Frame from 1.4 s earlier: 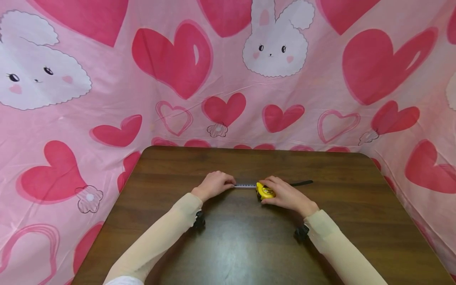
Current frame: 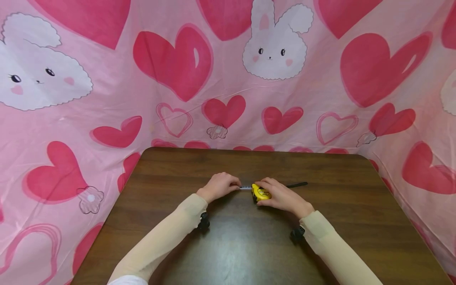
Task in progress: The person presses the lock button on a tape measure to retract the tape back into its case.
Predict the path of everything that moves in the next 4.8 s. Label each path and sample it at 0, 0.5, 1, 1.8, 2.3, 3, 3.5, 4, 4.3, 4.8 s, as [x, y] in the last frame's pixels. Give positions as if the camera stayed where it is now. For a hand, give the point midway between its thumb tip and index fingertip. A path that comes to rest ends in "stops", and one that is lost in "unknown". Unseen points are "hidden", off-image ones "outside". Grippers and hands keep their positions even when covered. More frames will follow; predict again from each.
yellow tape measure: [261, 193] [260, 195] [259, 196] [257, 195] [257, 195] [257, 196] [265, 195] [278, 196] [286, 196] [296, 197]
left hand: [241, 190] [244, 191] [245, 192] [247, 191] [249, 190] [249, 190] [242, 190] [228, 191] [220, 191] [211, 192]
right hand: [256, 196] [255, 197] [254, 198] [253, 198] [252, 198] [252, 199] [259, 198] [273, 198] [282, 199] [291, 199]

